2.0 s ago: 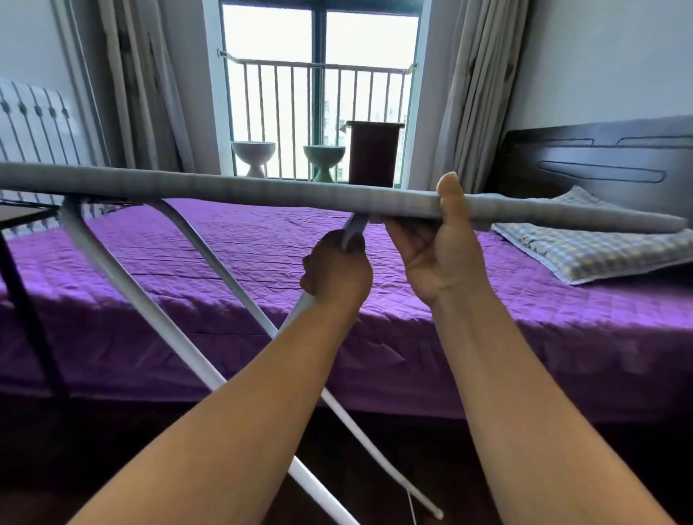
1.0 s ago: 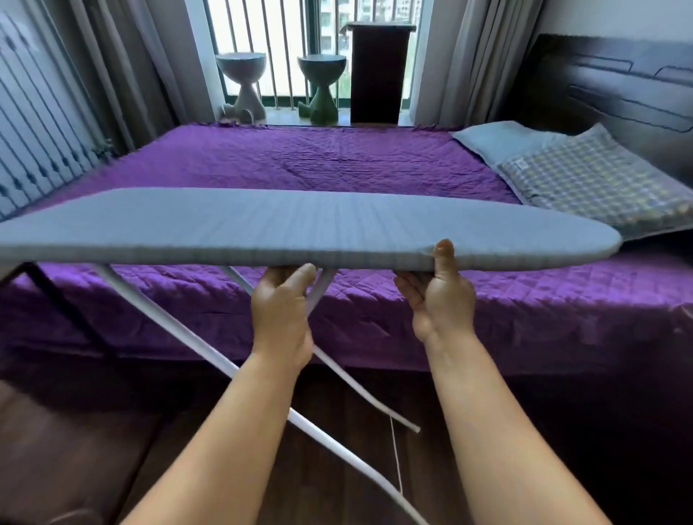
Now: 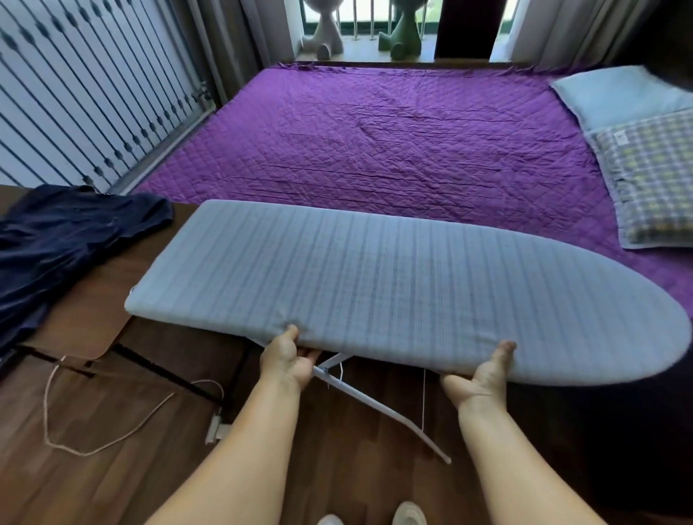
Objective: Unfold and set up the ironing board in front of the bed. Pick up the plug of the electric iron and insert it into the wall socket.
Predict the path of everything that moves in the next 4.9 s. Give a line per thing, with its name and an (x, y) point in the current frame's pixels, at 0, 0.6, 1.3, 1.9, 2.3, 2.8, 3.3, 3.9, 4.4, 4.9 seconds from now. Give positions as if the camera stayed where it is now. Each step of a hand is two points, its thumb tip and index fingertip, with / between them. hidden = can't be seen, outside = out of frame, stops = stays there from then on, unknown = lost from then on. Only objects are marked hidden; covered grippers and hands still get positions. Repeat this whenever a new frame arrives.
ironing board with grey striped cover: (390, 290) (372, 274) (368, 282) (354, 280) (354, 280) (354, 280) (354, 280) (354, 280) hidden hidden
left hand: (301, 325)/(299, 320) (290, 317)/(287, 309) (304, 332)/(287, 329) (371, 267)/(365, 268) (558, 268)/(559, 279) outside outside outside outside outside
right hand: (509, 329)/(477, 333) (479, 313)/(457, 315) (461, 323)/(461, 334) (511, 285)/(523, 303) outside/(676, 320) outside outside outside outside outside

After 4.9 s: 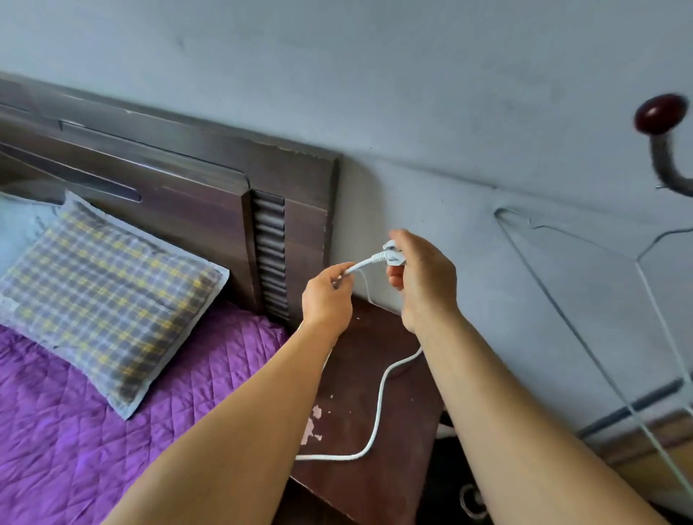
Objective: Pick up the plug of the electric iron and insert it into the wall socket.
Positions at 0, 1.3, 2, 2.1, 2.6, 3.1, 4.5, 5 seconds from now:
white iron plug with cord: (393, 254) (561, 380) (526, 390) (523, 390) (498, 399) (478, 401) (452, 396) (450, 394)
left hand: (350, 273)/(357, 263) (534, 448)/(556, 479) (501, 442)/(514, 461) (494, 436)/(507, 456) (464, 425)/(469, 429) (453, 426)/(457, 420) (439, 407)/(435, 397) (438, 406)/(436, 396)
right hand: (395, 237)/(387, 246) (559, 385)/(570, 379) (520, 396)/(528, 386) (515, 393)/(523, 385) (488, 401)/(492, 395) (471, 400)/(479, 400) (447, 392)/(454, 393) (449, 389)/(449, 392)

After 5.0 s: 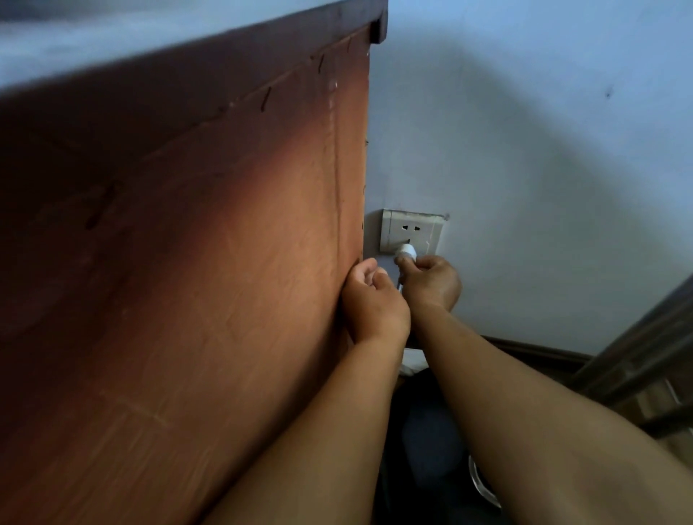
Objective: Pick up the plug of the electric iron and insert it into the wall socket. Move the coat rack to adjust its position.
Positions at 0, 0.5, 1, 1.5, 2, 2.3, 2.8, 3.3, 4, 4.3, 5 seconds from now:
left hand: (377, 268)/(372, 256) (374, 271)/(369, 257) (373, 269)/(367, 257) (377, 273)/(370, 260) (378, 271)/(368, 259) (375, 274)/(370, 268) (410, 188)/(423, 201) unknown
right hand: (403, 251)/(405, 261) (400, 249)/(403, 266) (399, 250)/(401, 268) (407, 246)/(410, 273) (402, 248)/(410, 277) (442, 226)/(431, 259) (554, 47)/(511, 101) unknown

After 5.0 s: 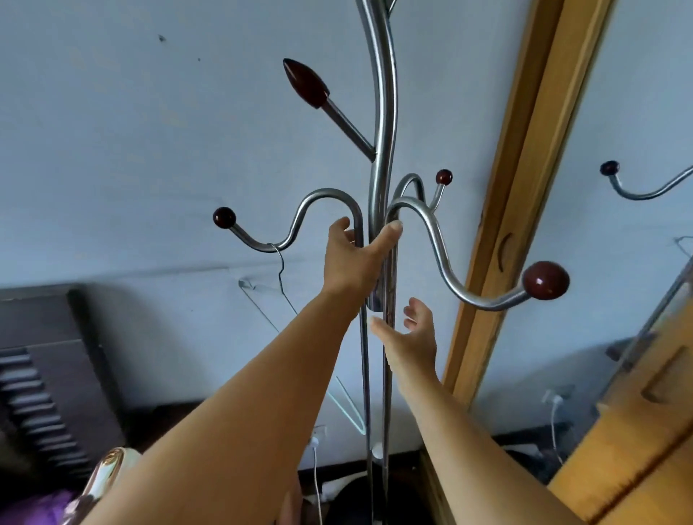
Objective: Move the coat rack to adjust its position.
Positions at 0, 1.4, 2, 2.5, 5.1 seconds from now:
metal coat rack with black base: (378, 287) (384, 306) (431, 359) (475, 471) hidden
left hand: (397, 220)/(351, 216) (407, 238)/(379, 244) (489, 300)/(435, 296) (684, 443)/(575, 449) unknown
right hand: (371, 312)/(408, 296) (361, 334)/(386, 335) (387, 394)/(415, 396) outside unknown

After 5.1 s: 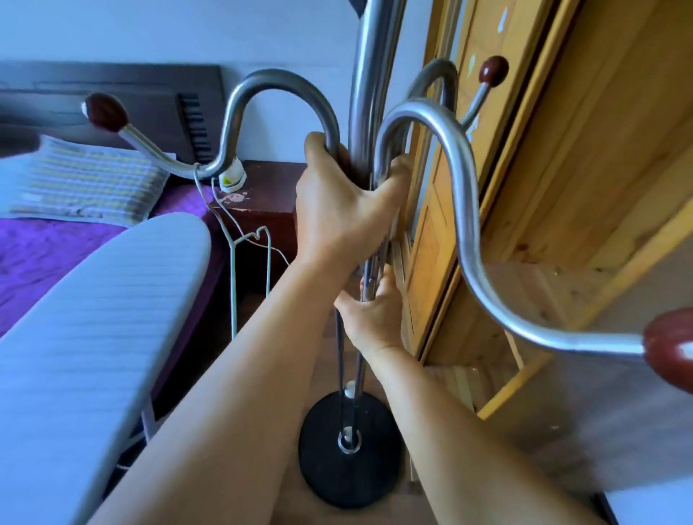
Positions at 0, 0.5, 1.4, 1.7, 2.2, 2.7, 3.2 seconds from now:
metal coat rack with black base: (361, 254) (357, 332) hidden hidden hidden hidden hidden
left hand: (403, 166)/(354, 172) (423, 238)/(347, 235) unknown
right hand: (327, 279)/(370, 258) (312, 350)/(368, 323) outside outside outside outside outside

